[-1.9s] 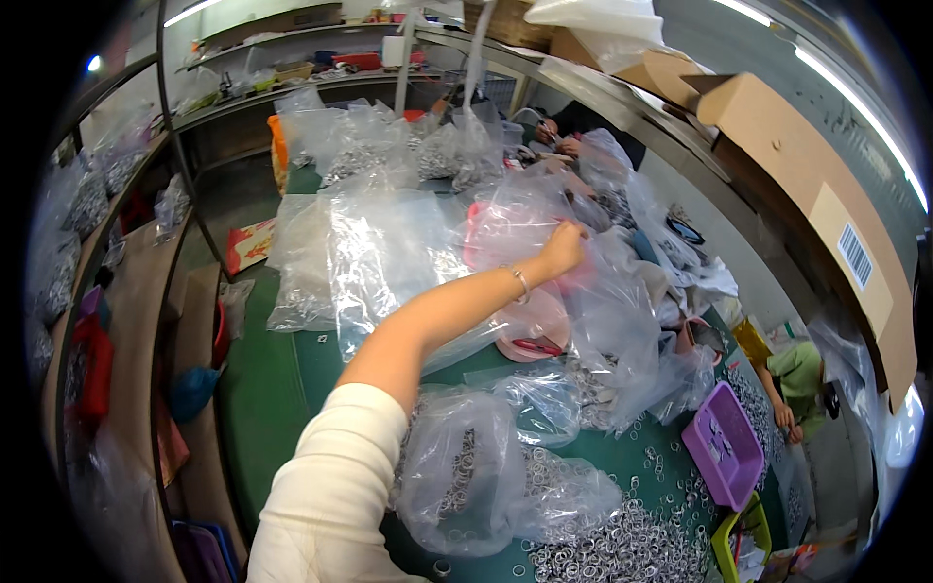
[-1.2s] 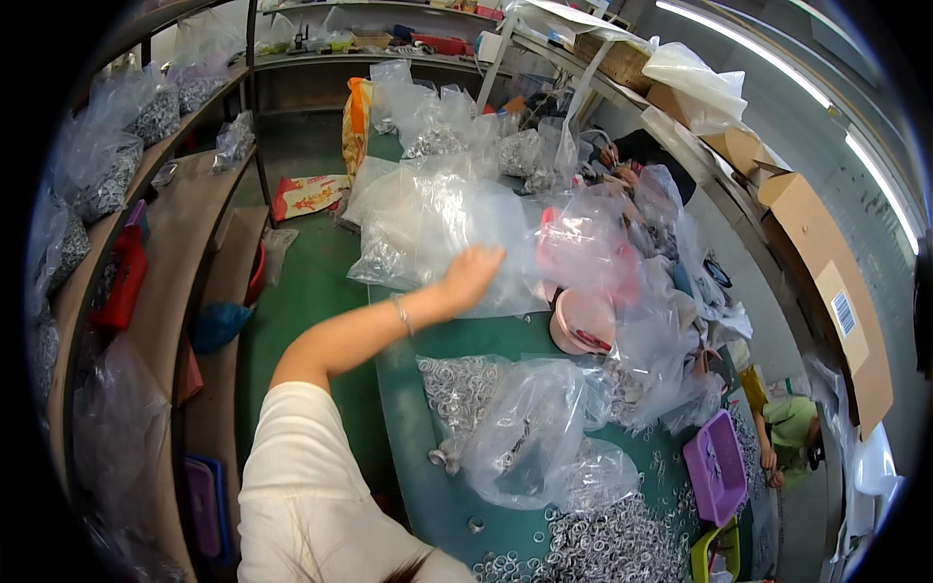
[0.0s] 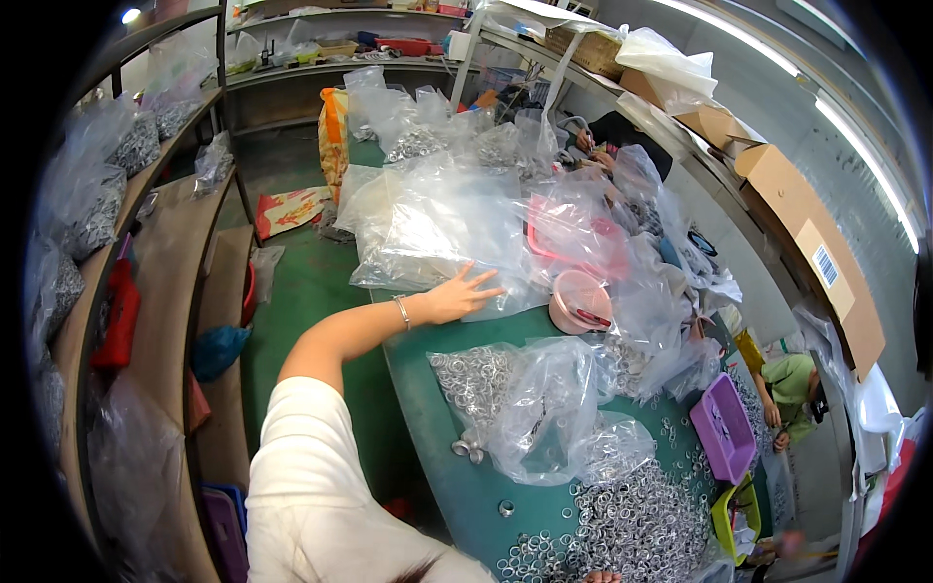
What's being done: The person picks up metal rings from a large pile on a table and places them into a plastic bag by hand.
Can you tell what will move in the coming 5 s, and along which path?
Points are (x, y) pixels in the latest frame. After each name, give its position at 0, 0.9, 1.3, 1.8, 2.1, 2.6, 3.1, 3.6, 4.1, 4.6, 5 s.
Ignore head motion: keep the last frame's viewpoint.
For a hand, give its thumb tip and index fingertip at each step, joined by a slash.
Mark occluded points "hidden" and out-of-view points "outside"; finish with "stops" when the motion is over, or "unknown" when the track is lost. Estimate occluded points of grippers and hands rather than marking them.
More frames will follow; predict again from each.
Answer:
clear plastic bag: (488, 262) (633, 263) (646, 521) outside outside outside outside outside outside (666, 578) (727, 526)
left hand: (461, 306)/(482, 300) (565, 178)/(577, 176) (642, 424)/(651, 426) outside outside outside (726, 578)/(732, 578) (642, 581)/(650, 575) (657, 557)/(656, 563) (678, 520)/(690, 525) (737, 511)/(736, 506)
right hand: (620, 581)/(609, 576) (600, 582)/(595, 571) outside outside outside outside (708, 582)/(713, 570) outside outside outside (766, 555)/(764, 547)

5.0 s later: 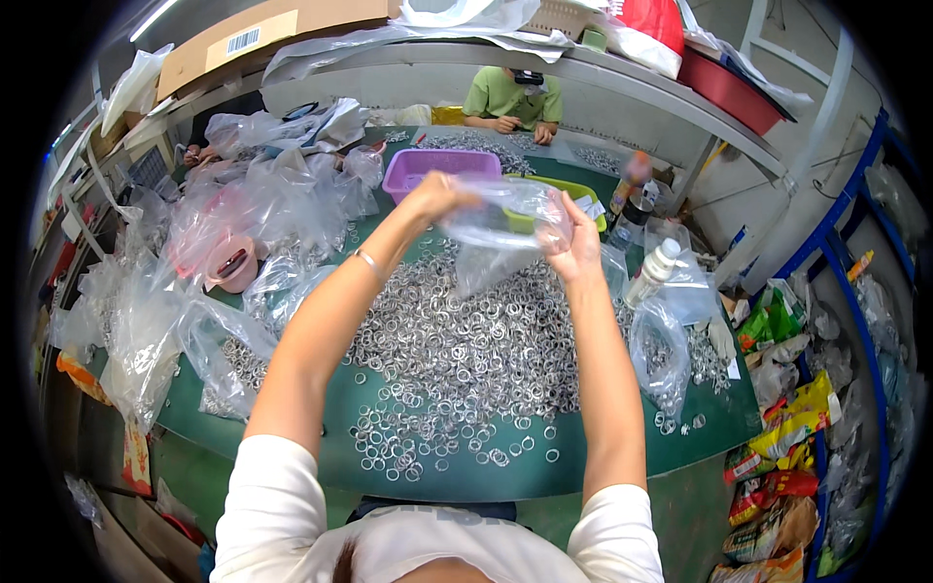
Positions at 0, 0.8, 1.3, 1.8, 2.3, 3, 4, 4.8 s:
clear plastic bag: (499, 226) (509, 248) (517, 248) stops
small bunch of metal rings: hidden hidden hidden hidden (489, 439) (512, 452) (552, 450) (555, 437)
left hand: (487, 209)/(487, 207) (493, 215)/(492, 202) (428, 406)/(435, 383) (413, 448)/(414, 422) (404, 439)/(405, 420) (402, 447)/(416, 424) (467, 455)/(482, 432) (502, 411)/(507, 403)
right hand: (575, 196)/(559, 194) (487, 279)/(503, 280) (509, 432)/(506, 420) (470, 407)/(470, 404) (484, 438)/(484, 429) (500, 453)/(503, 439) (541, 441)/(542, 437) (540, 431)/(543, 425)

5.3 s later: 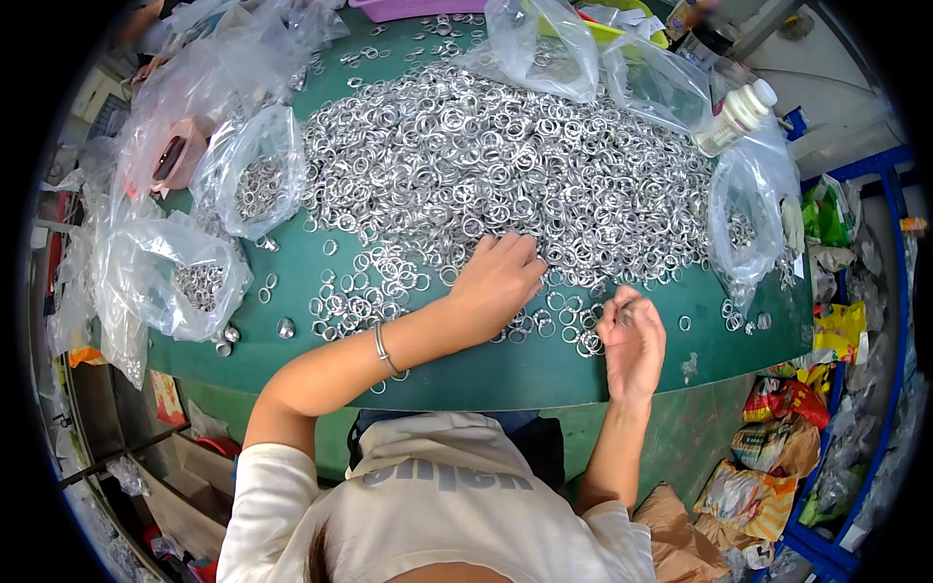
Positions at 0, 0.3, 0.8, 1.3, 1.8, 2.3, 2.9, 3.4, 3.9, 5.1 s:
small bunch of metal rings: (624, 313) (604, 297) (626, 294) (608, 274) (649, 307) hidden hidden hidden (612, 368) (675, 308)
small bunch of metal rings: hidden hidden hidden hidden (521, 304) (533, 338) (541, 358) (553, 383) (582, 352) (529, 320)
left hand: (531, 288)/(535, 276) (530, 280)/(530, 275) (512, 298)/(537, 287) (506, 288)/(530, 276) (530, 311)/(546, 296) (546, 339)/(558, 325) (555, 364)/(569, 356) (570, 371)/(585, 367) (608, 317)/(629, 330) (553, 283)/(563, 301)
right hand: (632, 300)/(626, 312) (583, 274)/(588, 259) (624, 293)/(617, 273) (597, 266)/(605, 259) (655, 301)/(649, 304) (717, 296)/(737, 320) (716, 298)/(726, 312) (738, 301)/(736, 316) (618, 358)/(622, 353) (684, 288)/(678, 308)

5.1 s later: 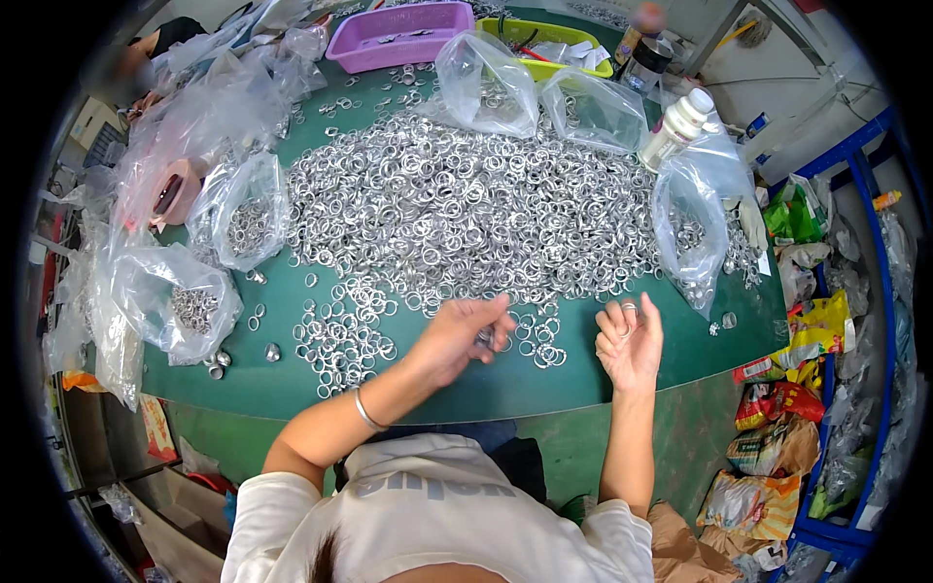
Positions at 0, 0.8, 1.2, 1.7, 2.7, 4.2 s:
small bunch of metal rings: (627, 315) (596, 310) (626, 329) (621, 319) (552, 318) (549, 294)
small bunch of metal rings: (485, 335) hidden hidden (453, 285) (469, 331) hidden
left hand: (504, 300)/(516, 317) (491, 251)/(490, 245) (489, 251)/(483, 248) (470, 250)/(474, 268) (471, 291)/(492, 295) (472, 263)/(482, 232)
right hand: (634, 295)/(629, 314) (584, 296)/(594, 301) (631, 305)/(628, 319) (617, 303)/(617, 311) (527, 312)/(526, 307) (556, 291)/(545, 274)

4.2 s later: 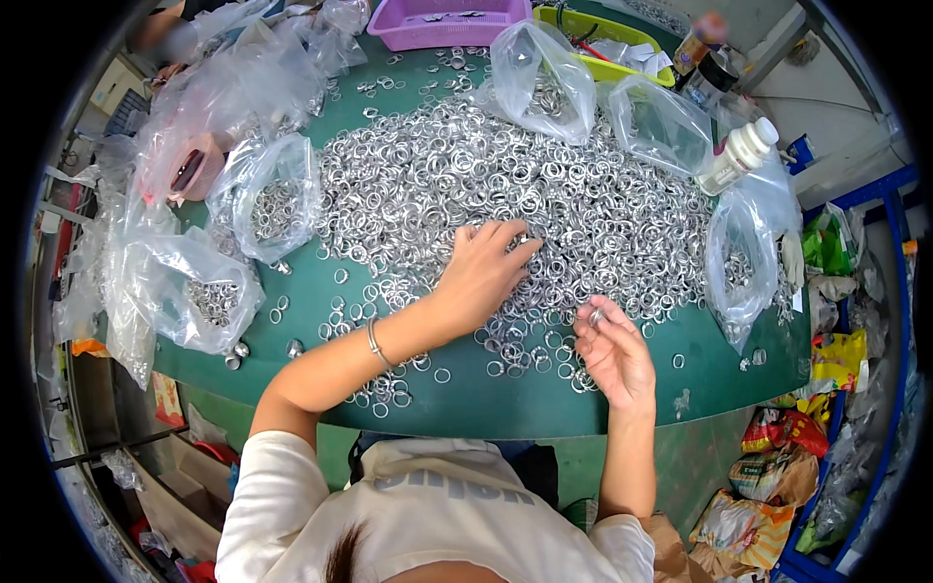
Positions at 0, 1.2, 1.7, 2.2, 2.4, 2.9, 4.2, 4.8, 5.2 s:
small bunch of metal rings: (596, 319) (598, 306) (559, 276) (569, 284) (582, 301) hidden (565, 350) (569, 316) hidden
small bunch of metal rings: hidden (471, 282) (468, 331) (501, 342) hidden hidden (457, 294) hidden hidden
left hand: (519, 274)/(535, 244) (501, 280)/(504, 277) (463, 299)/(476, 316) (482, 318)/(494, 346) (469, 322)/(472, 332) (471, 297)/(477, 278) (480, 295)/(476, 295) (464, 307)/(469, 311) (485, 305)/(484, 283)
right hand: (605, 318)/(595, 297) (569, 302)/(568, 282) (547, 272)/(553, 260) (558, 279)/(561, 269) (589, 285)/(586, 280) (525, 287)/(527, 277) (531, 335)/(534, 320) (548, 306)/(551, 285) (531, 344)/(534, 324)

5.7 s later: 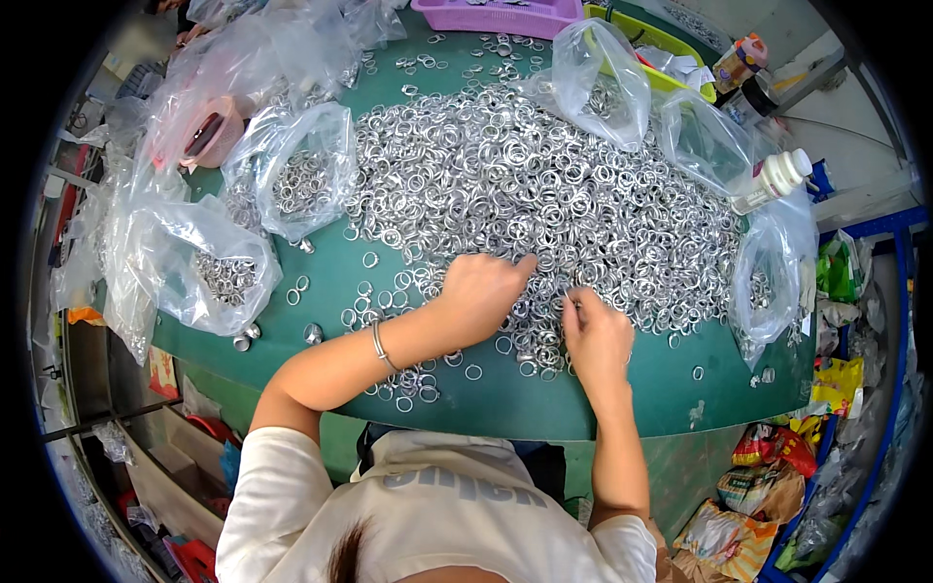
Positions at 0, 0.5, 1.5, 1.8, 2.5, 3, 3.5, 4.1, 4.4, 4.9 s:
small bunch of metal rings: hidden hidden hidden hidden hidden hidden (543, 377) (656, 390) (627, 335) (664, 362)
small bunch of metal rings: hidden hidden (483, 382) (461, 362) hidden hidden hidden (477, 346) (505, 370) (517, 365)
left hand: (504, 288)/(517, 270) (522, 297)/(516, 289) (498, 354)/(516, 352) (477, 354)/(492, 347) (448, 332)/(451, 320) (436, 345)/(439, 330) (496, 350)/(505, 334) (492, 321)/(516, 316) (517, 341)/(543, 341) (533, 349)/(553, 342)
right hand: (566, 300)/(573, 298) (579, 329)/(583, 319) (537, 338)/(551, 303) (508, 381)/(509, 352) (579, 353)/(583, 342) (577, 366)/(583, 357) (531, 362)/(532, 349) (674, 358)/(665, 380) (617, 331)/(628, 323) (673, 351)/(662, 347)

